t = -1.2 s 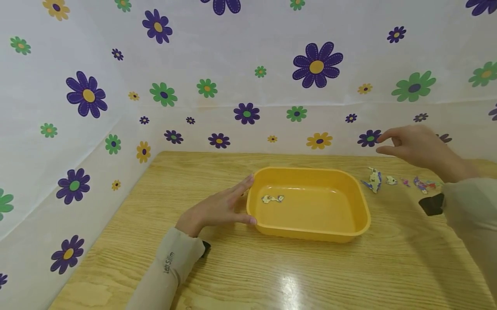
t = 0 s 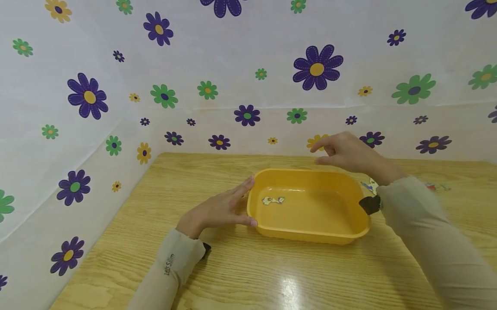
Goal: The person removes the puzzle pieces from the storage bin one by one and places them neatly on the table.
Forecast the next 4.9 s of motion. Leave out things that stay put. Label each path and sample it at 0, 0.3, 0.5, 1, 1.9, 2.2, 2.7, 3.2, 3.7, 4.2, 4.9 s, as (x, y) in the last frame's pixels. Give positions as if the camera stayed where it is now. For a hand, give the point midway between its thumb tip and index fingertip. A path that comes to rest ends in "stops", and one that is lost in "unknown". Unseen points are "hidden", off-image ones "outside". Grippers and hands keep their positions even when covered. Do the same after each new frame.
small white puzzle piece: (280, 201) (280, 201) (280, 201) (280, 201) (280, 201) (282, 201) (284, 202) (283, 195) (288, 187) (306, 175) (334, 164)
right hand: (311, 158) (299, 166) (294, 172) (286, 184) (281, 199) (283, 200) (286, 200) (284, 194) (290, 187) (305, 175) (333, 167)

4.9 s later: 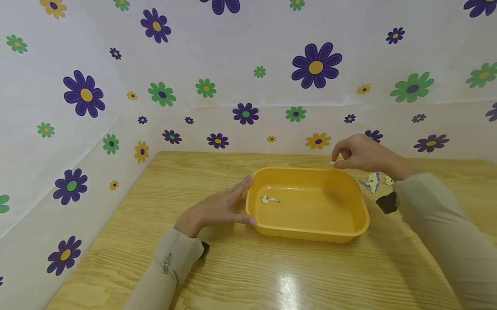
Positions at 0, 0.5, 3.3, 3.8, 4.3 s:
small white puzzle piece: (332, 163) (358, 163) hidden (456, 186) (456, 186)
right hand: (331, 165) (356, 165) unknown

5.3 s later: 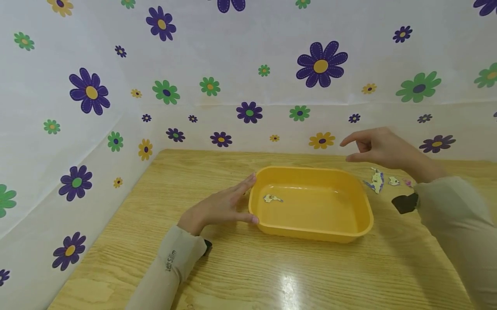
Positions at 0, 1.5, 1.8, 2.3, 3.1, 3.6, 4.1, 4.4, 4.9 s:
elongated cream puzzle piece: (272, 198) (272, 198) (272, 198) (272, 198) (271, 195) (272, 196) (275, 189) (282, 181) (296, 174)
right hand: (342, 154) (283, 189) (279, 192) (275, 195) (273, 196) (274, 197) (276, 191) (283, 183) (296, 177)

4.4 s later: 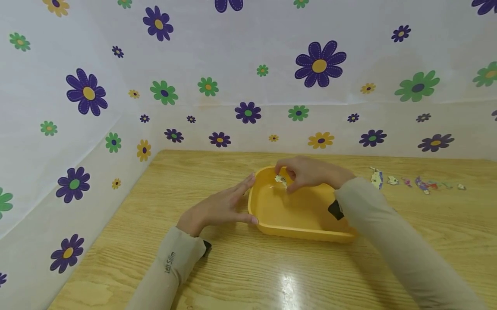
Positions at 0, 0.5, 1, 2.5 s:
elongated cream puzzle piece: (281, 181) (295, 174) (309, 169) (401, 165)
right hand: (282, 183) (295, 177) (307, 174) (393, 169)

